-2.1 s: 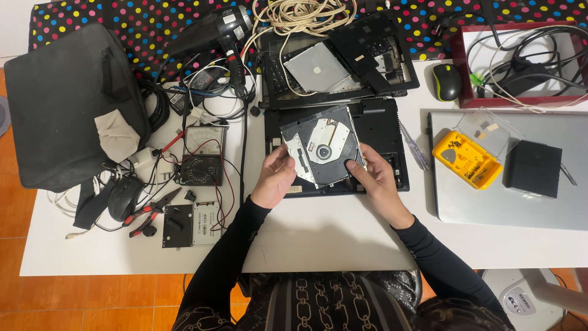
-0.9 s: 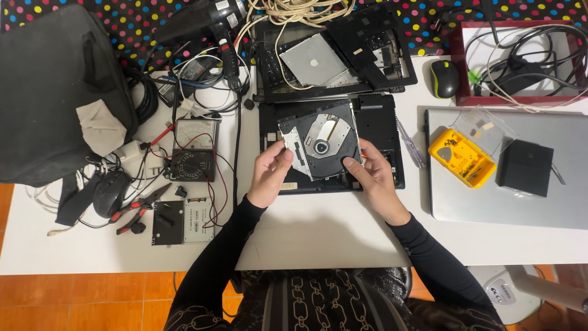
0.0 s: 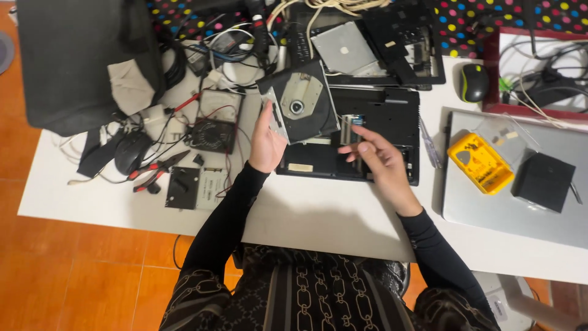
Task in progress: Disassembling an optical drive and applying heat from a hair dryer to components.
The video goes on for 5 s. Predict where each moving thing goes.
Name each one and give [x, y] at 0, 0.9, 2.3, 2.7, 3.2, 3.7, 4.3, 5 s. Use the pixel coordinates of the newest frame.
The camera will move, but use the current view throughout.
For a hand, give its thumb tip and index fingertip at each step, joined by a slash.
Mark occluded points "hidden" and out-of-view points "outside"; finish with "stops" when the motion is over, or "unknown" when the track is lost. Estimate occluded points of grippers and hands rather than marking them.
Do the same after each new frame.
black and silver optical drive: [298, 102] [251, 106] [237, 73] [256, 80] [255, 85] [255, 95] [241, 98] [244, 102]
black hair dryer: [230, 5] outside [462, 72] [417, 78] [360, 104] [371, 106] [357, 112] [360, 119]
left hand: [267, 114]/[278, 100] [217, 107]/[233, 92] [248, 92]/[216, 67] [214, 87]/[255, 62] [227, 95]/[247, 75] [213, 94]/[263, 71] [206, 110]/[240, 71] [209, 112]/[232, 72]
right hand: [360, 146]/[351, 128] [239, 32]/[257, 27] [415, 101]/[456, 87] [390, 121]/[410, 110] [351, 151]/[356, 141] [355, 154]/[360, 131] [346, 157]/[353, 142] [352, 160]/[358, 151]

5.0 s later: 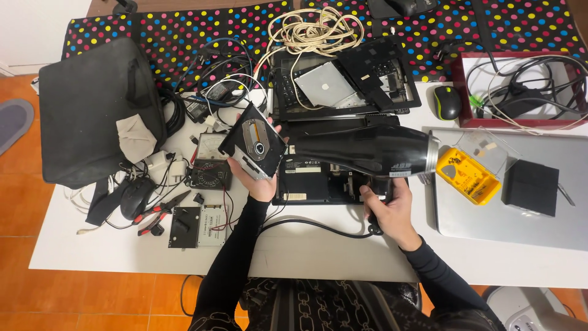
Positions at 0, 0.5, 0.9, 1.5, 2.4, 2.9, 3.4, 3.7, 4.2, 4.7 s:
black and silver optical drive: [255, 143] [258, 146] [271, 143] [286, 156] [290, 158] [290, 154] [291, 154] [293, 154] [291, 154] [287, 154]
black hair dryer: [369, 152] [365, 150] [371, 153] [378, 165] stops
left hand: [223, 157]/[243, 117] [226, 157]/[240, 119] [241, 150]/[270, 119] [261, 156]/[287, 119] [267, 156]/[294, 124] [272, 157]/[290, 120] [279, 166]/[292, 122] [280, 166]/[293, 123] [276, 164]/[293, 122] [271, 163]/[287, 122]
right hand: [365, 190]/[370, 180] [365, 192]/[368, 177] [366, 193]/[372, 184] [368, 196]/[371, 193] [370, 196]/[375, 190] [370, 195]/[375, 191] [368, 198]/[370, 193] stops

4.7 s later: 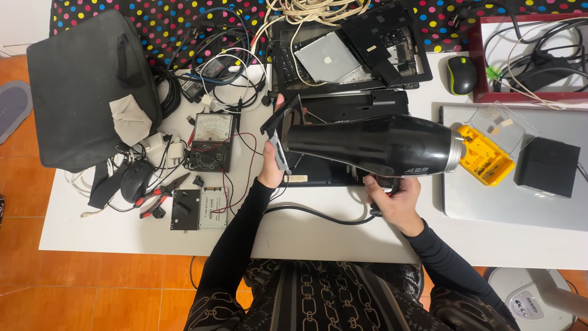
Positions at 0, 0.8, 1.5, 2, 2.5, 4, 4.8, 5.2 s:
black and silver optical drive: [282, 134] [278, 137] [275, 137] [255, 131] [252, 128] [254, 126] [271, 133] [268, 133]
black hair dryer: [382, 144] [386, 136] [386, 135] [374, 135] [367, 135] [360, 140] [361, 150] [366, 145]
left hand: [264, 145]/[282, 99] [246, 138]/[275, 108] [237, 139]/[272, 100] [212, 139]/[243, 93] [214, 143]/[238, 95] [225, 139]/[245, 97] [251, 147]/[273, 105] [245, 136]/[267, 99]
right hand: [368, 179]/[371, 176] [370, 172]/[379, 166] [370, 171]/[380, 163] [365, 173]/[374, 165] [361, 174]/[369, 167] [357, 178]/[362, 170] [356, 183]/[359, 180] [359, 180]/[363, 176]

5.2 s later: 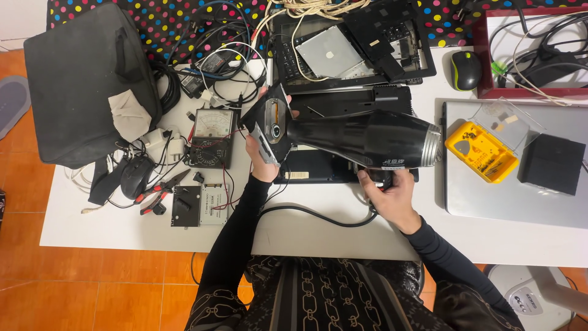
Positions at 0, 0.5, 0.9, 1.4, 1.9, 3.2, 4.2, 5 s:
black and silver optical drive: [269, 126] [271, 128] [276, 129] [282, 131] stops
black hair dryer: [370, 139] [368, 141] [373, 141] [383, 139] [387, 140] [379, 139] [381, 140] [387, 142]
left hand: [245, 129]/[268, 90] [247, 128]/[268, 90] [253, 138]/[277, 91] [263, 145]/[283, 94] [268, 152]/[287, 97] stops
right hand: [362, 174]/[367, 170] [361, 176]/[365, 170] [363, 175]/[367, 171] [369, 174]/[374, 170] [371, 174]/[376, 169] [368, 173]/[375, 166] [372, 177]/[375, 173] [375, 178]/[379, 174]

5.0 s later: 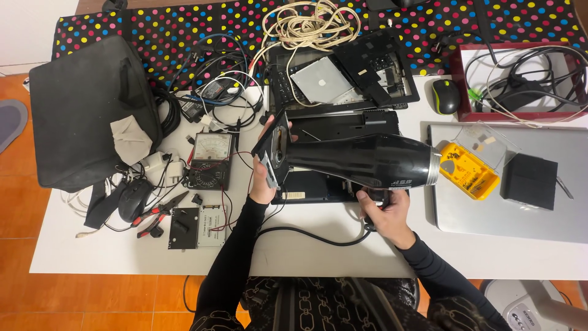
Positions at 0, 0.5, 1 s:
black hair dryer: [369, 161] [368, 161] [379, 154]
left hand: [258, 167]/[274, 117] [257, 168]/[274, 119] [254, 152]/[281, 117]

